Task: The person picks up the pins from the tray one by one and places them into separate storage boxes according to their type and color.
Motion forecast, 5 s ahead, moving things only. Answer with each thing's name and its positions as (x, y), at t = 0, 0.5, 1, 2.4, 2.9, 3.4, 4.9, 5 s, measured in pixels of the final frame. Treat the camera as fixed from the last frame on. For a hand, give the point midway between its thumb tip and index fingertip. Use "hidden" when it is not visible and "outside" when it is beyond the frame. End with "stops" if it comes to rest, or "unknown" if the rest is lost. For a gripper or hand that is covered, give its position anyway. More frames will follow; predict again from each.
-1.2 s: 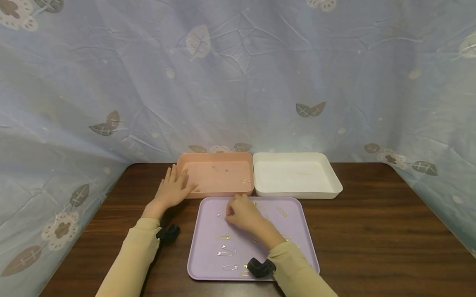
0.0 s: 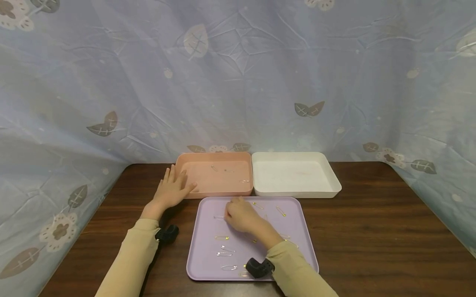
silver safety pin: (219, 217) (220, 206) (222, 192) (213, 170) (209, 166) (204, 169) (202, 175) (202, 175)
right hand: (228, 216) (227, 206) (228, 194) (220, 170) (215, 164) (211, 162) (218, 165) (219, 167)

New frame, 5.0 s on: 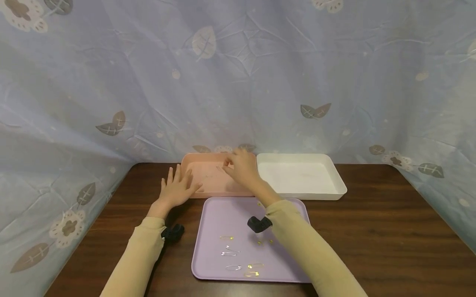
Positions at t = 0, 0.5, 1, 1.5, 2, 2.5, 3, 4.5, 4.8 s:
silver safety pin: (232, 248) (232, 248) (232, 248) (232, 248) (232, 248) (231, 248) (231, 250) (241, 218) (243, 208)
right hand: (225, 167) (230, 184) (231, 205) (231, 226) (236, 243) (237, 249) (239, 247) (248, 219) (249, 210)

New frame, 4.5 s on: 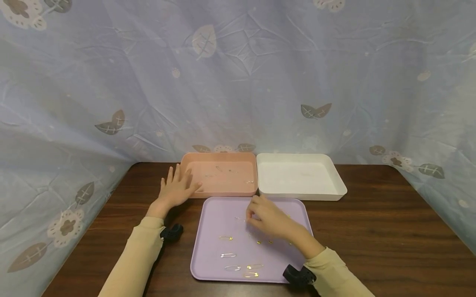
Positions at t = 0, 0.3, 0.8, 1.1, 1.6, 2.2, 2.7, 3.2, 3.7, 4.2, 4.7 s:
silver safety pin: (241, 219) (243, 208) (239, 192) (239, 181) (237, 169) stops
right hand: (248, 220) (249, 210) (244, 194) (244, 183) (242, 168) (241, 158) (239, 156) (237, 155) (237, 157) (238, 164) (241, 175)

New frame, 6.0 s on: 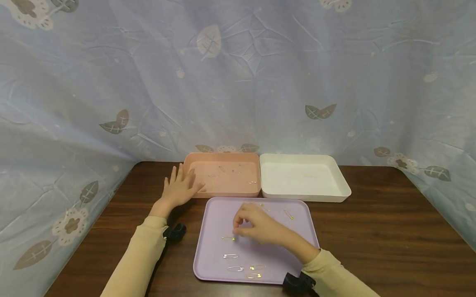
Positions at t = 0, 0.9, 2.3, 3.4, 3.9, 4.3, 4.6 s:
silver safety pin: (231, 256) (230, 256) (231, 252) (244, 209) (245, 199) (240, 188) (237, 180)
right hand: (235, 231) (237, 255) (238, 252) (250, 213) (249, 200) (246, 189) (242, 183)

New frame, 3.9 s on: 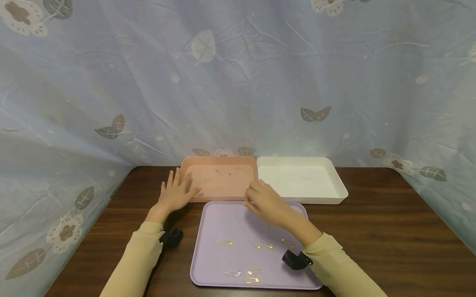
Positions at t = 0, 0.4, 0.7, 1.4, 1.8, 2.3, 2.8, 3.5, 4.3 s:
silver safety pin: (242, 202) (237, 191) (233, 183) (226, 176) (219, 171) (211, 167) (206, 167) (205, 172) (205, 172)
right hand: (246, 203) (242, 192) (239, 186) (231, 178) (224, 173) (214, 165) (210, 162) (211, 165) (221, 175)

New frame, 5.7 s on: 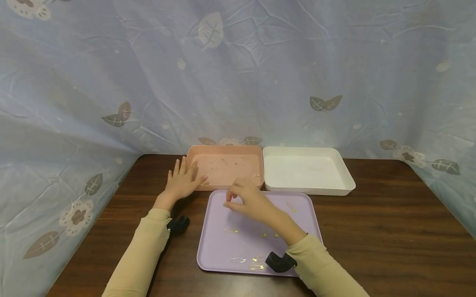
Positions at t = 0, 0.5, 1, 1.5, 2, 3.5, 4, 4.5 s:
silver safety pin: (238, 260) (238, 260) (238, 260) (235, 261) (234, 252) (232, 250) (232, 242) (236, 214)
right hand: (227, 203) (226, 220) (228, 244) (233, 260) (234, 246) (242, 244) (242, 237) (245, 217)

